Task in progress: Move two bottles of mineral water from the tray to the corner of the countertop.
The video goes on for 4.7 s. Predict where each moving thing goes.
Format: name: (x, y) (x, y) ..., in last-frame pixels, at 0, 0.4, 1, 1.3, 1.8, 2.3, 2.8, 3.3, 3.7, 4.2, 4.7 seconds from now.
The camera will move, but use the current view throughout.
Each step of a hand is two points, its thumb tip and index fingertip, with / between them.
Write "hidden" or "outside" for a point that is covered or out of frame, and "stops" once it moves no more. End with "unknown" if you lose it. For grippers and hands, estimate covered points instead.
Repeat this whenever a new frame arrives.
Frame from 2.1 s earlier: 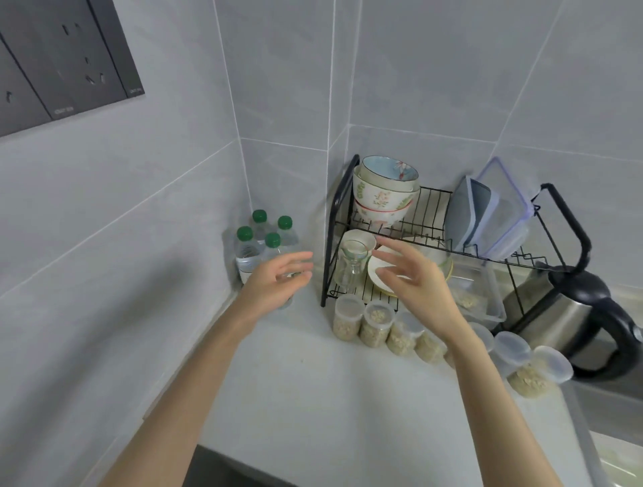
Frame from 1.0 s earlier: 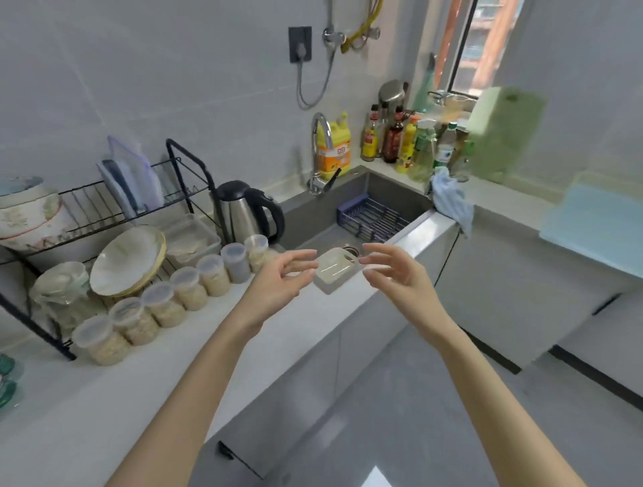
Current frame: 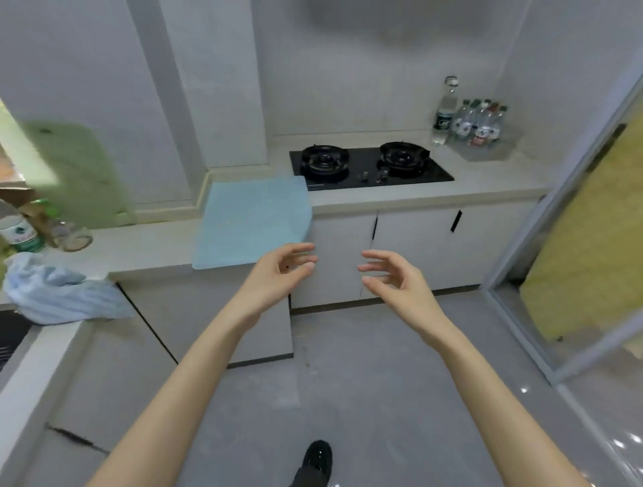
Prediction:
red-capped water bottle: (484, 127) (484, 127) (484, 127) (484, 127) (484, 127) (484, 127) (484, 127) (486, 125) (493, 105) (492, 90) (464, 105)
left hand: (312, 261)/(317, 243) (377, 179)/(384, 168) (457, 139)/(463, 131) (486, 115)/(490, 108) (491, 107)/(494, 102) (487, 95)/(490, 91) (484, 94)/(486, 89) (483, 99)/(486, 93) (490, 101)/(486, 94) (499, 96)/(488, 84) (480, 102)/(469, 90)
right hand: (365, 278)/(363, 255) (420, 200)/(420, 184) (491, 150)/(494, 136) (515, 128)/(518, 117) (518, 107)/(520, 96) (508, 99)/(509, 91) (497, 107)/(498, 102) (490, 112)/(490, 107) (496, 91)/(497, 84) (503, 64)/(503, 56) (481, 104)/(482, 97)

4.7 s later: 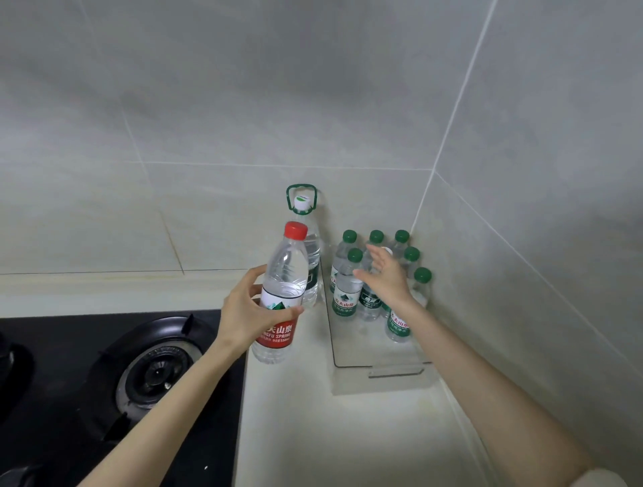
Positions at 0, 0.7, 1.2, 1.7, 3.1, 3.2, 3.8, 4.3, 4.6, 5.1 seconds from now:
red-capped water bottle: (282, 294) (271, 300) (235, 286) (56, 364) hidden hidden hidden hidden hidden hidden
green-capped water bottle: (348, 285) (348, 285) (333, 253) (176, 325) hidden hidden hidden hidden hidden hidden
left hand: (305, 313)/(278, 270) (293, 312)/(266, 276) (258, 304)/(219, 262) (98, 395)/(16, 352) unknown
right hand: (352, 274)/(365, 248) (341, 262)/(351, 244) (319, 218)/(325, 184) (134, 283)/(124, 231) unknown

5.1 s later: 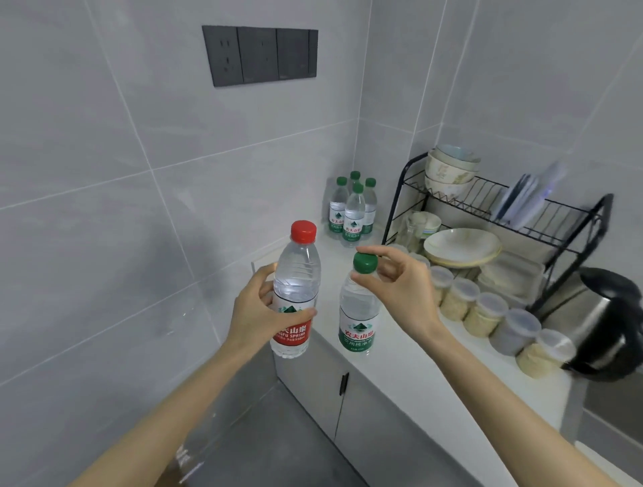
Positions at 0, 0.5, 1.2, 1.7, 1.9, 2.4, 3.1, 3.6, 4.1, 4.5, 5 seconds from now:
red-capped water bottle: (296, 290) (308, 255) (337, 247) (336, 254) (335, 250) (334, 243) (334, 246) (335, 246) (338, 249) (368, 249) (373, 245)
green-capped water bottle: (360, 304) (353, 237) (348, 216) (348, 220) (350, 224) (356, 221) (376, 205) (375, 203) (383, 198) stops
left hand: (313, 314)/(286, 267) (319, 248)/(299, 223) (334, 228)/(327, 208) (333, 234)/(329, 212) (331, 229)/(327, 206) (334, 201)/(339, 185) (332, 202)/(337, 192) (333, 203)/(339, 192) (340, 206)/(346, 200) (368, 204)/(372, 198) (380, 202)/(386, 192)
right hand: (353, 279)/(358, 250) (349, 217)/(353, 198) (347, 204)/(353, 191) (346, 209)/(351, 197) (350, 216)/(352, 201) (363, 205)/(362, 199) (387, 187)/(386, 184) (396, 178)/(389, 177) (404, 177)/(410, 161) (411, 178)/(410, 159) (412, 183)/(408, 162)

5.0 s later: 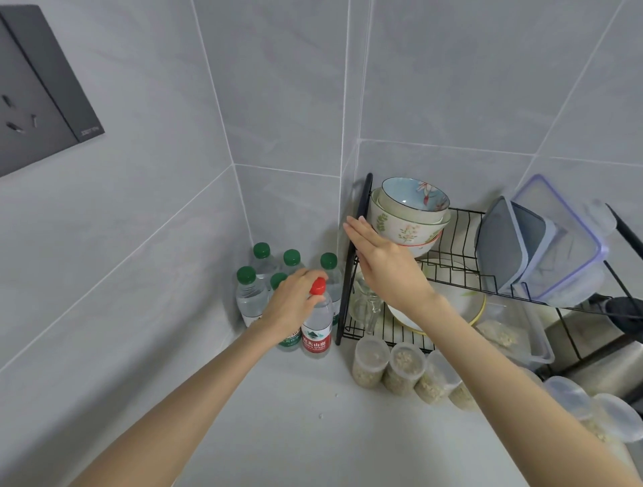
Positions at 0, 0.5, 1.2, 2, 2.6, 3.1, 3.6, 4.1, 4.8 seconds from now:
left hand: (325, 296)/(326, 273) (305, 286)/(303, 251) (331, 352)/(339, 320) outside unknown
right hand: (367, 259)/(350, 227) (362, 271)/(346, 244) (428, 365)/(419, 336) unknown

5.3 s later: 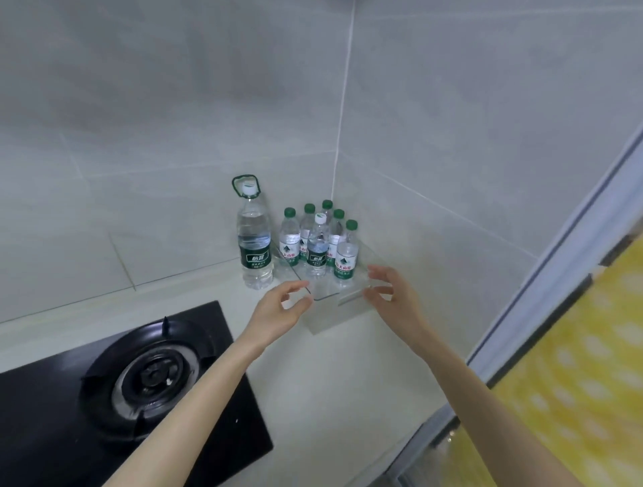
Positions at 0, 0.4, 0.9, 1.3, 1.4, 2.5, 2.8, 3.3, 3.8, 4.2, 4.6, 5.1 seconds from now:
green-capped water bottle: (347, 252) (347, 252) (346, 250) (344, 245) (340, 240) (271, 256) (271, 266) (270, 266) (252, 254) (213, 284) (134, 396) hidden
small white-capped water bottle: (318, 246) (318, 246) (318, 246) (318, 246) (318, 246) (318, 246) (317, 244) (320, 243) (315, 209) (283, 243) (236, 307) outside
left hand: (311, 296)/(311, 281) (315, 279)/(304, 264) (321, 287)/(302, 270) (326, 284)/(300, 270) (327, 274)/(299, 258) (306, 251)/(274, 236) (306, 259)/(271, 247) (305, 262)/(272, 245) (289, 251)/(256, 235) (264, 275)/(220, 261) (214, 361)/(147, 360) unknown
right hand: (365, 289)/(367, 268) (357, 242)/(359, 227) (345, 231)/(346, 219) (338, 223)/(340, 210) (336, 216)/(337, 201) (316, 228)/(316, 212) (315, 226)/(315, 215) (314, 221)/(315, 207) (310, 177)/(310, 154) (274, 211)/(266, 184) (216, 276)/(194, 240) unknown

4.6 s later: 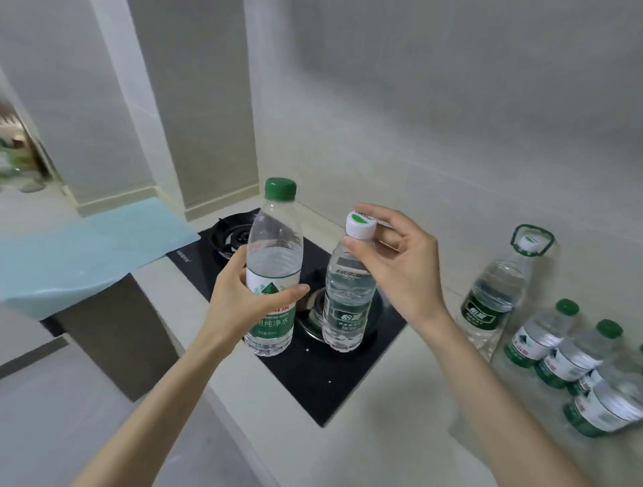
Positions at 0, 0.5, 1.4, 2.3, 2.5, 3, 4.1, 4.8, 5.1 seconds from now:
green-capped water bottle: (273, 268) outside hidden hidden hidden hidden hidden outside outside
small white-capped water bottle: (350, 283) (40, 312) outside outside hidden outside outside outside outside
left hand: (304, 293)/(281, 251) (5, 329)/outside unknown
right hand: (345, 243)/(355, 209) (28, 259)/(29, 210) outside unknown

